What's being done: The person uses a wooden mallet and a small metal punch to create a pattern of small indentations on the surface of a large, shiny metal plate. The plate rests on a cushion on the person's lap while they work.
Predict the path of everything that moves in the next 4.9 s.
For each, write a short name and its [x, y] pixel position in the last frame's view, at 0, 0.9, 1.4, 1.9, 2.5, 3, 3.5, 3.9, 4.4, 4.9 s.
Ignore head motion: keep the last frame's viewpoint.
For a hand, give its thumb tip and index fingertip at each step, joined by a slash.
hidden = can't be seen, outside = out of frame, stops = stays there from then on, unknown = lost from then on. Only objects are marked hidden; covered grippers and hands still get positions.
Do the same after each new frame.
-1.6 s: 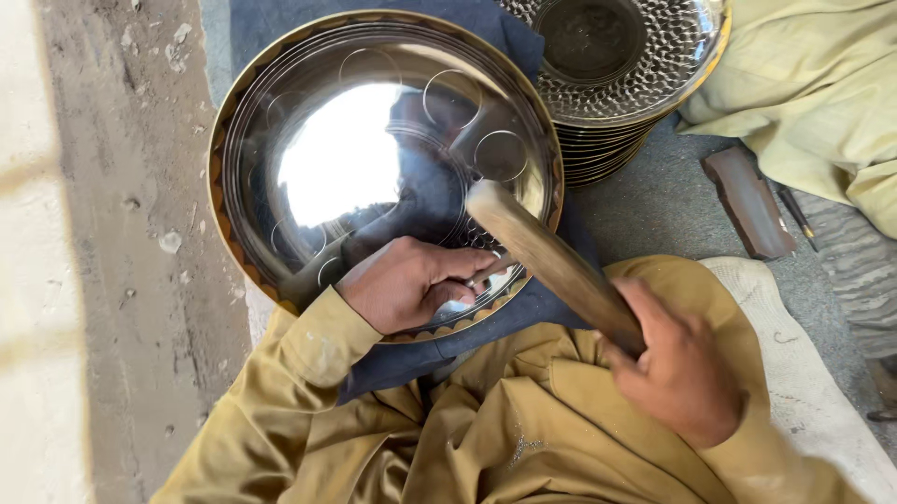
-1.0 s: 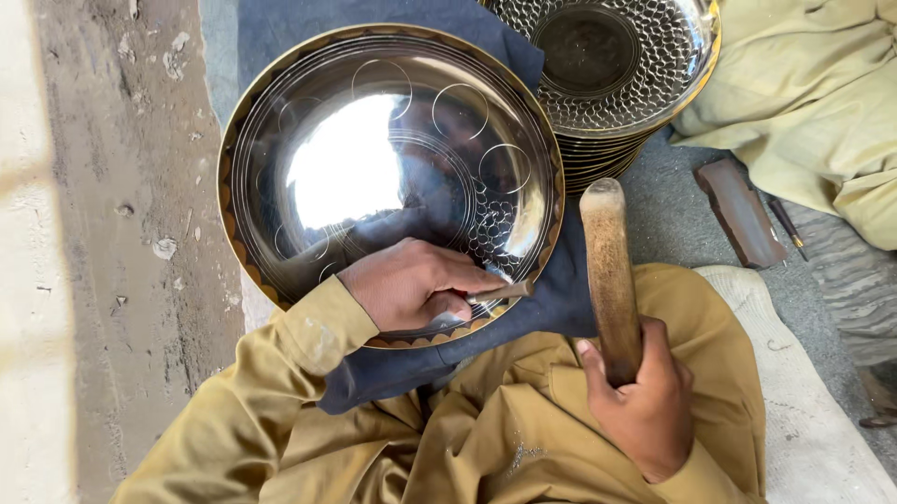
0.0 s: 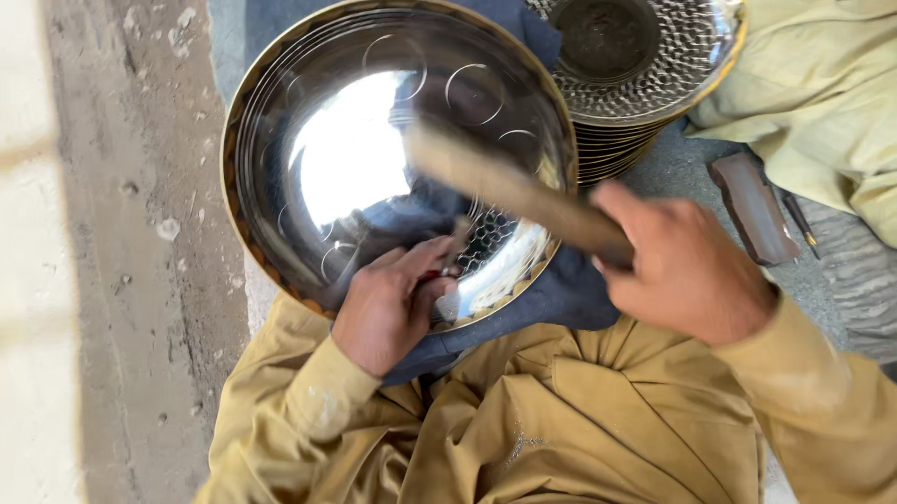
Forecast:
large shiny metal plate with gold rim and engraved circles: [399, 167] [399, 167] [399, 167] [399, 167] [399, 167] [399, 167] [397, 185] [400, 241] [422, 195] [402, 185]
wooden stick mallet: [533, 202] [549, 189] [585, 304] [525, 364] [590, 314] [525, 189] [544, 107] [652, 198] [565, 174] [553, 107]
small metal punch: [454, 246] [485, 253] [507, 287] [460, 328] [498, 298] [435, 246] [227, 295] [234, 422] [360, 266] [403, 253]
left hand: [451, 283]/[452, 236] [470, 292]/[484, 235] [473, 310]/[519, 278] [458, 338]/[499, 334] [464, 316]/[509, 285] [437, 286]/[430, 236] [298, 300]/[242, 267] [312, 362]/[274, 355] [396, 296]/[368, 254] [428, 278]/[395, 249]
right hand: [596, 260]/[602, 222] [613, 264]/[612, 204] [597, 361]/[612, 325] [566, 361]/[579, 344] [585, 358]/[610, 331] [582, 259]/[576, 196] [557, 197]/[592, 135] [602, 290]/[628, 269] [547, 250]/[564, 218] [574, 205]/[598, 120]

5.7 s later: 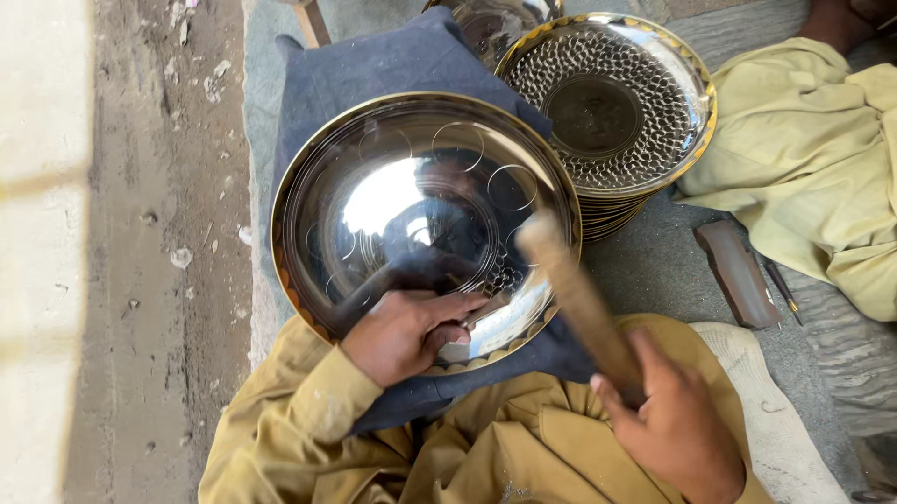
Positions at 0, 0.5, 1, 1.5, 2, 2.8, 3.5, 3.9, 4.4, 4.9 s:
wooden stick mallet: [586, 315] [582, 317] [462, 219] [567, 231] [554, 309] [539, 283] [537, 287] [548, 277] [508, 227] [513, 201]
small metal punch: [486, 309] [444, 299] [408, 290] [403, 296] [469, 297] [454, 284] [444, 287] [434, 286] [422, 279] [403, 291]
left hand: [462, 335]/[485, 293] [450, 324]/[453, 267] [428, 316]/[404, 278] [432, 315]/[402, 282] [457, 326]/[477, 280] [443, 315]/[453, 268] [441, 322]/[442, 272] [444, 314]/[435, 265] [436, 312]/[414, 272] [432, 315]/[397, 283]
right hand: [594, 380]/[616, 346] [576, 372]/[602, 350] [564, 268]/[531, 229] [558, 249]/[521, 216] [582, 352]/[600, 307] [585, 317]/[587, 281] [578, 330]/[577, 287] [576, 332]/[591, 291] [582, 280]/[547, 221] [535, 224]/[503, 175]

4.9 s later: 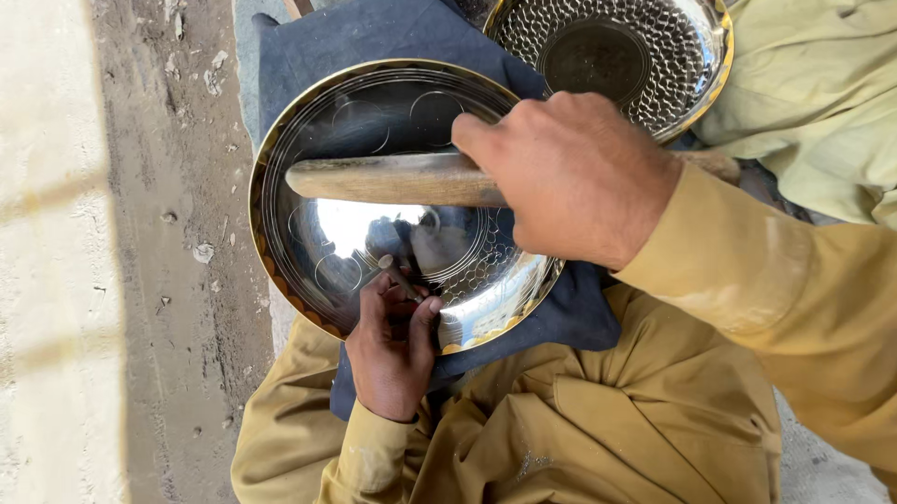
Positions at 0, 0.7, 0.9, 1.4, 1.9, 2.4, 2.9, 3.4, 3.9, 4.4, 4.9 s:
wooden stick mallet: [498, 178] [546, 230] [587, 267] [594, 290] [530, 223] [466, 185] [555, 244] [579, 327] [528, 238] [443, 168] [574, 222]
small metal punch: [401, 280] [447, 268] [478, 282] [446, 281] [409, 295] [399, 293] [458, 274] [501, 309] [430, 285] [395, 304] [442, 276]
left hand: [433, 302]/[393, 273] [452, 306]/[443, 256] [466, 312]/[481, 264] [460, 310]/[442, 267] [439, 310]/[405, 294] [440, 304]/[401, 296] [465, 307]/[454, 263] [474, 332]/[504, 295] [451, 312]/[426, 278] [439, 309]/[398, 303] [459, 304]/[440, 267]
right hand: [524, 200]/[483, 150] [617, 294]/[590, 238] [618, 335]/[630, 288] [603, 350]/[628, 326] [531, 232]/[495, 199] [496, 205]/[472, 177] [626, 283]/[595, 231] [586, 379]/[604, 349] [578, 250]/[544, 211] [444, 187]/[429, 152] [622, 238]/[589, 212]

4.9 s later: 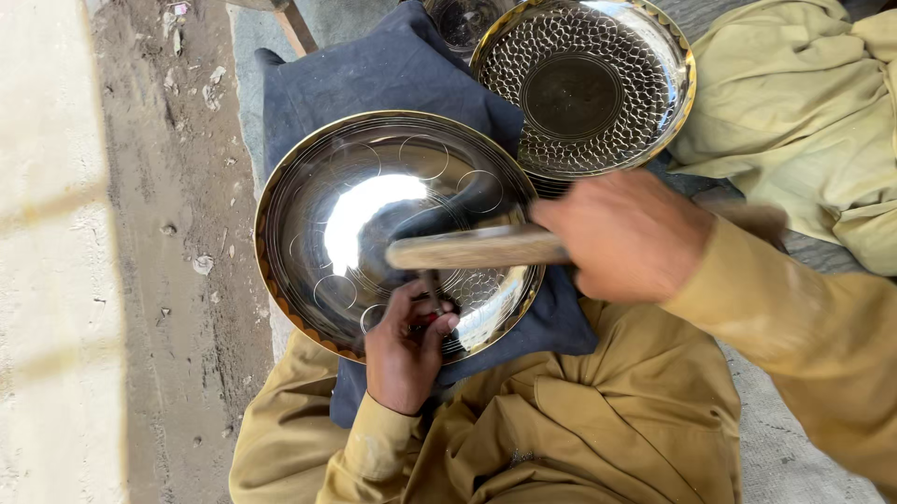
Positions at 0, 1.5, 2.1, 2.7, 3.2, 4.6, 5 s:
large shiny metal plate with gold rim and engraved circles: [399, 239] [399, 239] [399, 239] [399, 239] [399, 239] [382, 255] [395, 238]
wooden stick mallet: [554, 242] [428, 227] [415, 221] [460, 218] [549, 274] [522, 188] [557, 250]
small metal punch: [433, 294] [402, 314] [379, 325] [390, 309] [431, 298] [427, 295] [436, 290]
left hand: [450, 320]/[431, 285] [427, 337]/[399, 305] [420, 327]/[381, 326] [431, 322]/[392, 311] [446, 325]/[429, 284] [448, 324]/[430, 283] [454, 312]/[429, 275]
right hand: [597, 257]/[568, 233] [513, 257]/[483, 214] [410, 244]/[404, 216] [471, 233]/[465, 221] [597, 293]/[565, 253] [517, 259]/[550, 227] [600, 263]/[557, 223]

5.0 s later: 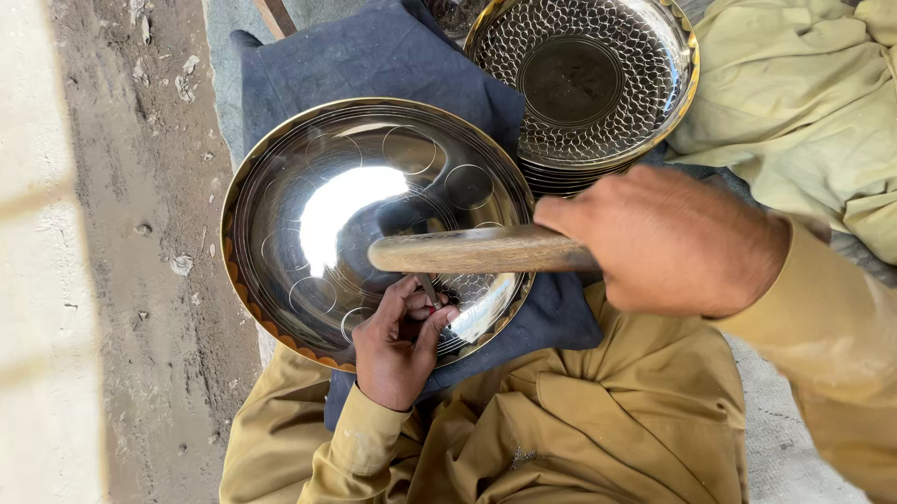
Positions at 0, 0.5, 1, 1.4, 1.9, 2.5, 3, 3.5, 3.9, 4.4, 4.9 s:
wooden stick mallet: [554, 248] [575, 270] [579, 328] [599, 335] [596, 349] [548, 243] [558, 272] [579, 343] [570, 340] [557, 273] [591, 251]
small metal punch: [429, 291] [473, 291] [501, 312] [511, 332] [510, 340] [426, 290] [452, 291] [508, 322] [514, 330] [481, 294] [428, 285]
left hand: [448, 314]/[422, 276] [464, 323]/[468, 279] [479, 336]/[504, 298] [485, 347]/[515, 323] [471, 344]/[514, 324] [446, 314]/[427, 284] [459, 315]/[446, 269] [483, 342]/[510, 310] [480, 337]/[517, 319] [462, 318]/[473, 281] [445, 302]/[424, 279]
right hand: [597, 260]/[553, 220] [605, 331]/[611, 285] [596, 382]/[613, 346] [587, 383]/[613, 367] [581, 384]/[607, 370] [593, 300]/[599, 251] [639, 309]/[607, 257] [591, 396]/[613, 368] [586, 384]/[609, 357] [600, 335]/[614, 292] [615, 280]/[573, 228]

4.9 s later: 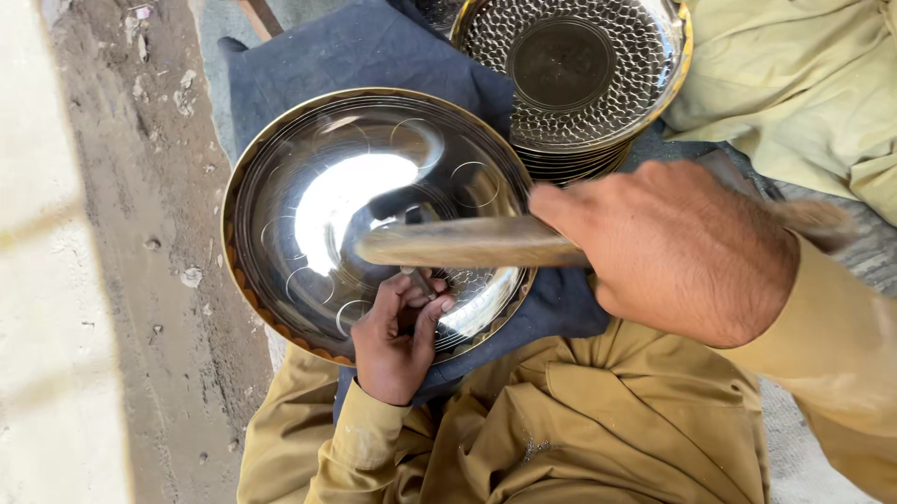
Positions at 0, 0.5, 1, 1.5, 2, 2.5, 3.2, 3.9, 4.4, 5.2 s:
wooden stick mallet: [582, 238] [553, 262] [584, 303] [562, 314] [532, 259] [493, 220] [557, 275] [571, 289] [573, 285] [485, 201]
small metal punch: [421, 283] [439, 278] [499, 307] [501, 305] [427, 283] [392, 287] [443, 285] [502, 296] [482, 284] [382, 302]
left hand: [440, 300]/[416, 277] [452, 304]/[432, 269] [465, 317]/[502, 293] [453, 319]/[499, 296] [436, 301]/[423, 267] [423, 293]/[401, 295] [445, 298]/[450, 259] [462, 308]/[502, 280] [431, 308]/[473, 265] [419, 318]/[391, 283]
right hand: [607, 267]/[561, 216] [634, 315]/[611, 249] [600, 359]/[619, 332] [584, 359]/[599, 323] [605, 293]/[587, 233] [556, 254]/[528, 188] [623, 315]/[615, 254] [593, 342]/[611, 310] [584, 331]/[605, 300] [546, 250]/[536, 192]

